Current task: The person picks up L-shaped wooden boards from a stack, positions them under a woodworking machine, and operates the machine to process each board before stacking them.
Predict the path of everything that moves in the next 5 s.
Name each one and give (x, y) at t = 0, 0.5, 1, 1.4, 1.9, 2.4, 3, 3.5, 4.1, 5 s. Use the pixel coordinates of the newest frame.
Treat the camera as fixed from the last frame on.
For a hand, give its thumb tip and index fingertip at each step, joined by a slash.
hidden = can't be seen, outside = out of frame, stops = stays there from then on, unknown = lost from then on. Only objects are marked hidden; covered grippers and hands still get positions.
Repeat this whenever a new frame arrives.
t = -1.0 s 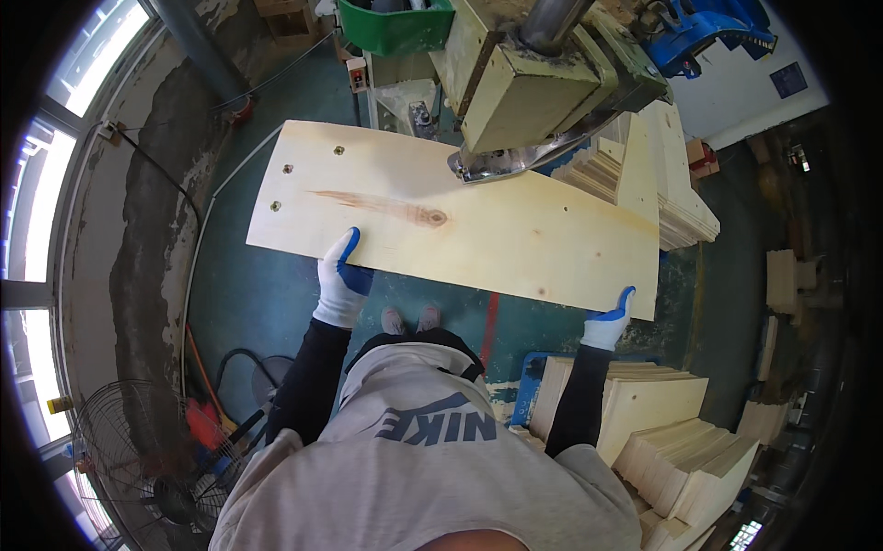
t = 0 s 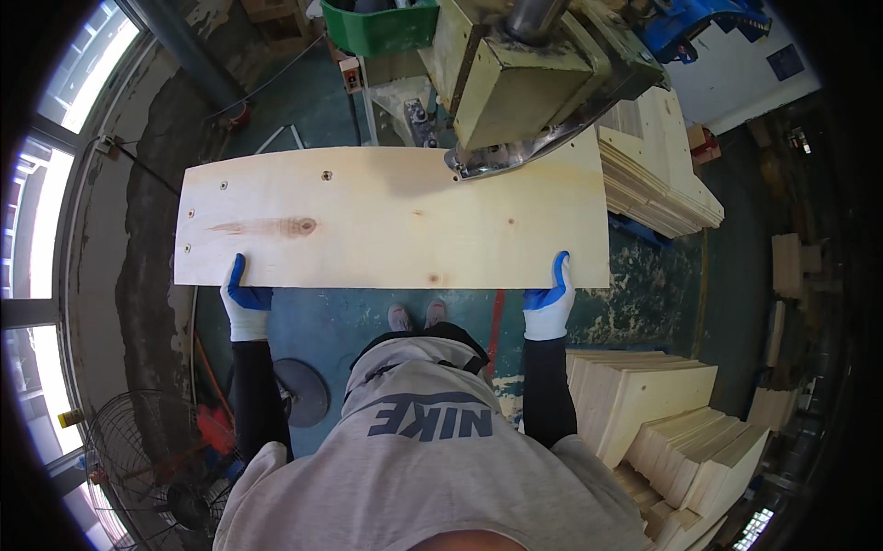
L-shaped wooden board: (410, 222) (414, 218) (414, 215) (401, 206) (325, 283) (304, 267) (301, 245) (296, 234) (276, 230) (245, 282)
left hand: (237, 258)/(250, 245) (307, 267)/(327, 248) (350, 251)/(359, 242) (329, 220)/(337, 210) (242, 312)/(243, 293) (225, 291)/(233, 275) (226, 262)/(235, 244) (284, 287)/(277, 254) (283, 275)/(265, 251) (202, 295)/(204, 278)
right hand: (569, 257)/(558, 244) (566, 251)/(557, 237) (598, 268)/(580, 250) (597, 215)/(585, 210) (527, 273)/(517, 262) (491, 231)/(483, 230) (491, 215)/(484, 208) (485, 227)/(478, 220) (450, 251)/(448, 237) (414, 218)/(409, 207)

